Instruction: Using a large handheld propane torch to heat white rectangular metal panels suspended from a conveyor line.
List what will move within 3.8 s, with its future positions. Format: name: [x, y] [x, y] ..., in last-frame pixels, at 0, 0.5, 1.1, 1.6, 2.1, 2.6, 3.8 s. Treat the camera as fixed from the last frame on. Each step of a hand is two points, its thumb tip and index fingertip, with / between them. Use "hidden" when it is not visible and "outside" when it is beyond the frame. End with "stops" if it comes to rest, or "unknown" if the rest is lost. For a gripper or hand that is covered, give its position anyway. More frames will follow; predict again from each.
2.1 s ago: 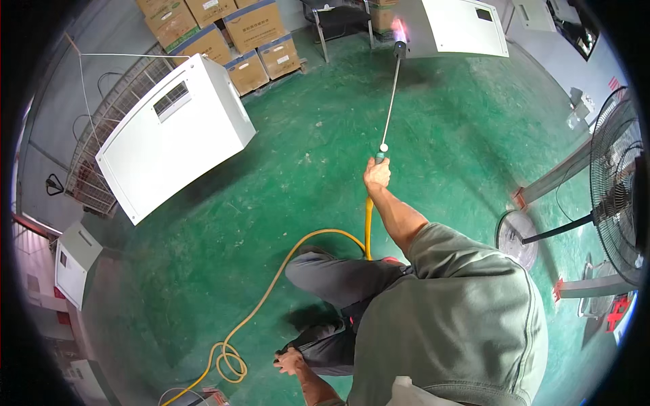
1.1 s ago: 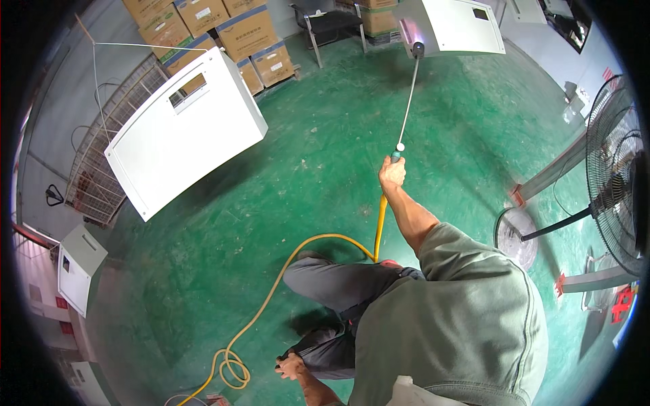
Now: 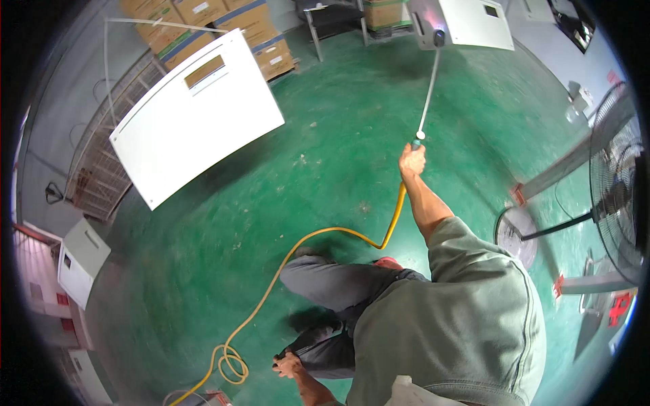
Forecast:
long propane torch with yellow hose: [429, 96] [406, 98] [286, 151] [310, 183] [336, 185] [341, 175] [158, 245]
right hand: [408, 144]/[418, 148] [416, 185]/[421, 186] [376, 227]/[374, 213] [409, 247]/[408, 235] [416, 239]/[412, 229] [410, 229]/[415, 227] [204, 249]/[213, 245]

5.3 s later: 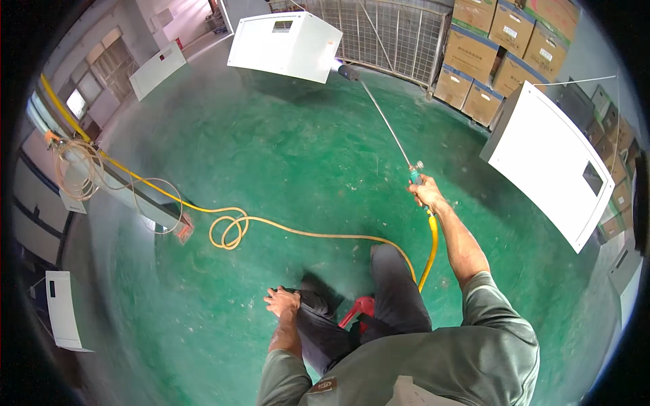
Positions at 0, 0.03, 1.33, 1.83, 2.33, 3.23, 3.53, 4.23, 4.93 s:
long propane torch with yellow hose: [389, 128] [390, 128] [393, 124] [392, 132] [385, 159] [407, 173] [441, 153] [427, 180] [409, 102]
right hand: [409, 188]/[411, 184] [410, 189]/[412, 185] [407, 164]/[407, 162] [408, 176]/[408, 174] [406, 216]/[407, 211] [432, 254]/[433, 246] [455, 235]/[457, 228] [454, 271]/[457, 261] [428, 173]/[436, 171]

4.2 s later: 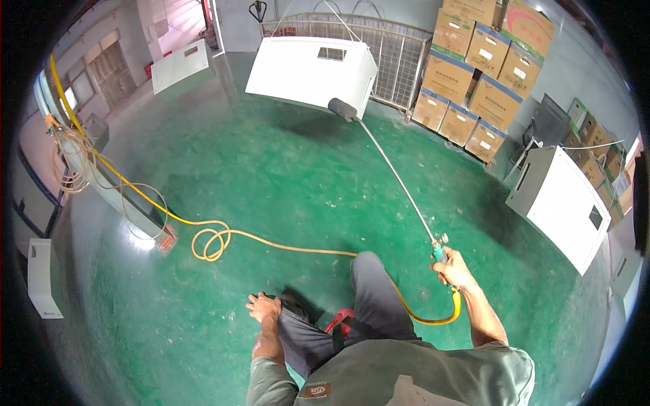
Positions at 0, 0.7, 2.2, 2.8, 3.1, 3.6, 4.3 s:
long propane torch with yellow hose: [401, 184] [384, 113] [364, 126] [368, 192] [389, 210] [481, 258] [509, 271]
right hand: [431, 265]/[433, 257] [402, 174]/[409, 173] [384, 184]/[393, 183] [387, 255]/[395, 250] [402, 267]/[409, 264] [452, 308]/[456, 314] [450, 277]/[451, 281]

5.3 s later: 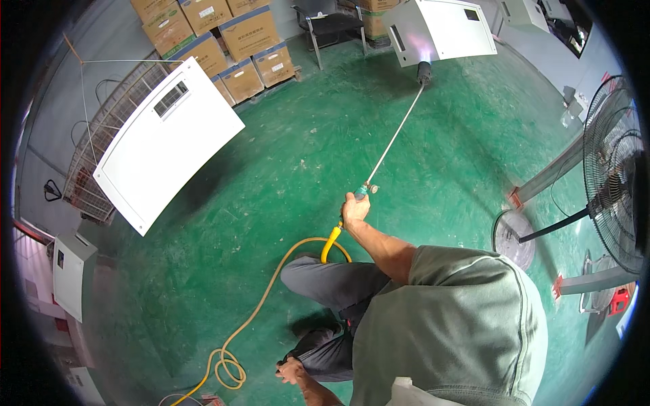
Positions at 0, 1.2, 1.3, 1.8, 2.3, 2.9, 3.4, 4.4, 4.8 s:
long propane torch with yellow hose: [392, 141] [392, 112] [400, 111] [419, 116] [428, 114] [419, 77] [426, 88] [314, 153] [348, 188]
right hand: [350, 194]/[356, 195] [366, 156]/[369, 158] [372, 155]/[376, 157] [387, 161]/[391, 164] [396, 155]/[400, 158] [410, 114]/[414, 117] [424, 158]/[428, 159] [403, 222]/[395, 211] [434, 237]/[427, 226]

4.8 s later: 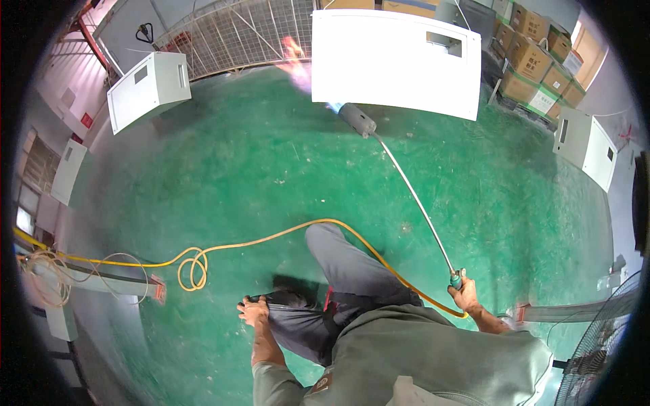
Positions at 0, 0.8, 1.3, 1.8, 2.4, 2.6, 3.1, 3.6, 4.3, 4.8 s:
long propane torch with yellow hose: [416, 199] [410, 194] [314, 157] [255, 103] [263, 108] [262, 105] [278, 100] [295, 96] [305, 92] [310, 98]
right hand: [451, 288]/[451, 276] [438, 270]/[442, 263] [364, 214]/[365, 210] [292, 144]/[296, 140] [305, 155]/[307, 149] [305, 150]/[308, 146] [319, 145]/[322, 142] [335, 134]/[342, 125] [345, 126]/[350, 121] [343, 127]/[347, 124]

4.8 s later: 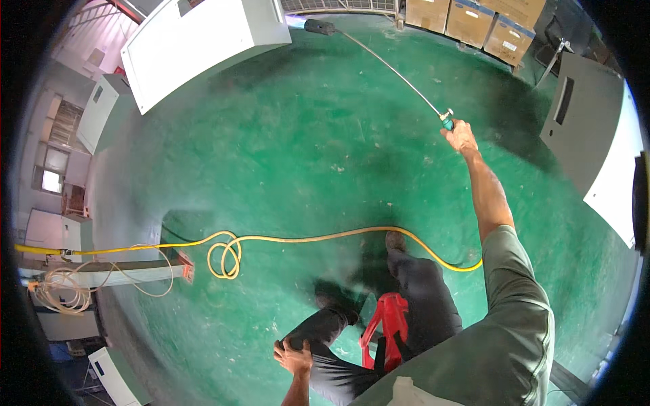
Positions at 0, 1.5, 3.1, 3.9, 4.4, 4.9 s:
long propane torch with yellow hose: [400, 75] [431, 138] [495, 183] [437, 220] [452, 180] [417, 237]
right hand: [443, 130]/[447, 125] [464, 212]/[469, 211] [500, 289]/[509, 287] [475, 314]/[489, 301] [466, 304]/[475, 282] [459, 334]/[463, 316]

